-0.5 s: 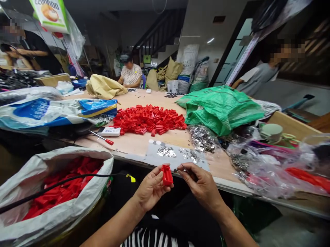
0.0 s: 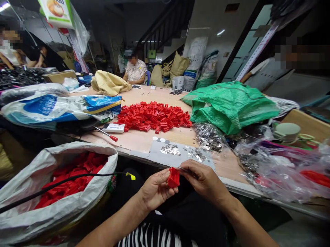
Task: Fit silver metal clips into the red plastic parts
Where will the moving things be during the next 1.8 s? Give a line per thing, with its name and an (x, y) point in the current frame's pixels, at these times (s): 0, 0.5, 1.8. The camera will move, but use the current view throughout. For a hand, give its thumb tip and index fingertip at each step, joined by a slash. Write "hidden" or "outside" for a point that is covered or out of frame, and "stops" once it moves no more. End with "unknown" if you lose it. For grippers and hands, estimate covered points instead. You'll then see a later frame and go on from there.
right hand: (181, 171)/(177, 172) (180, 175)/(173, 176) (182, 174)/(187, 175)

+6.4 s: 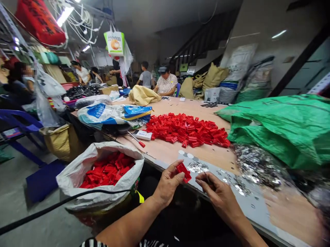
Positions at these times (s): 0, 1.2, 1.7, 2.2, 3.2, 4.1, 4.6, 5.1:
red plastic part: (183, 172) hidden hidden (190, 175) (191, 177) (186, 176) (189, 182) (185, 182)
small yellow-handled screwdriver: (207, 180) hidden hidden (208, 180) (202, 188) (206, 187) (200, 184) (196, 185)

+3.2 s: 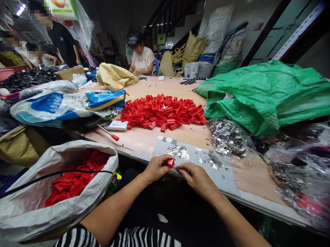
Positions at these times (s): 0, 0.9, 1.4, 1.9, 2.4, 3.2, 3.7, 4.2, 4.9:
red plastic part: (170, 163) (162, 166) (163, 173) (160, 173) (129, 154) hidden hidden hidden hidden
red plastic part: hidden hidden hidden hidden hidden (164, 125) (152, 172) (157, 188) (162, 176)
small yellow-handled screwdriver: (180, 170) (183, 172) (175, 173) (171, 174) hidden hidden (160, 170) (178, 165) (204, 158)
left hand: (174, 170)/(175, 160) (169, 169)/(166, 162) (159, 165)/(161, 168) (156, 165)/(157, 167) (141, 164)/(151, 163) (138, 169)/(145, 167) (145, 174)/(150, 166) (158, 178)/(159, 173) (159, 177)/(163, 168)
right hand: (181, 170)/(175, 169) (181, 173)/(176, 165) (172, 177)/(165, 167) (163, 177)/(162, 169) (129, 161)/(131, 155) (163, 129)/(163, 127) (153, 173)/(158, 173) (207, 161)/(205, 158) (198, 157)/(198, 156)

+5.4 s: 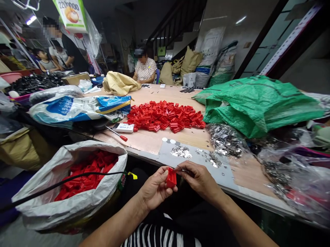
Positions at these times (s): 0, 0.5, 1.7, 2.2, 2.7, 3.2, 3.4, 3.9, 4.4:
red plastic part: (171, 178) (173, 182) (175, 189) (177, 180) (174, 180) (176, 187) (175, 190) (167, 174) (169, 172)
small yellow-handled screwdriver: (184, 171) (185, 176) (188, 178) (189, 175) (189, 177) (189, 185) (189, 186) (189, 159) (188, 156)
left hand: (169, 171)/(171, 169) (171, 175)/(172, 176) (176, 180)/(176, 178) (176, 178)/(178, 172) (178, 186)/(177, 175) (179, 193)/(180, 183) (179, 197)/(179, 186) (169, 176)/(168, 170) (172, 174)/(170, 169)
right hand: (178, 171)/(175, 171) (181, 175)/(177, 177) (178, 181)/(184, 181) (180, 176)/(185, 178) (181, 178)/(185, 179) (180, 186)/(182, 183) (182, 191)/(181, 184) (188, 158)/(185, 158) (187, 156)/(186, 156)

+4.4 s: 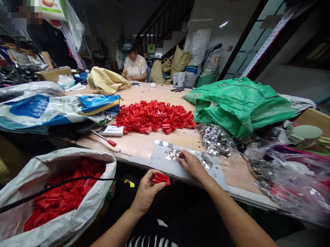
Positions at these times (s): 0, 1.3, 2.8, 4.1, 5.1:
red plastic part: (162, 179) (164, 174) (166, 165) stops
small yellow-handled screwdriver: (181, 158) (189, 152) (182, 168) (176, 169) (177, 170)
left hand: (166, 181)/(163, 176) (171, 178)/(166, 171) (172, 170)/(169, 158) (170, 168)/(174, 157) (170, 171)/(171, 162)
right hand: (180, 158)/(179, 158) (183, 152)/(184, 154) (179, 167)/(174, 164) (177, 170)/(172, 169) (178, 171)/(173, 171)

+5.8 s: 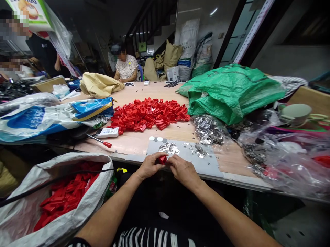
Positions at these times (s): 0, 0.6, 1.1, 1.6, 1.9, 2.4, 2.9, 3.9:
right hand: (171, 165)/(166, 163) (175, 164)/(170, 163) (173, 165)/(169, 165) (173, 165)/(169, 165) (172, 165)/(168, 165) (172, 164)/(169, 165) (173, 165)/(169, 165) (178, 165)/(173, 164)

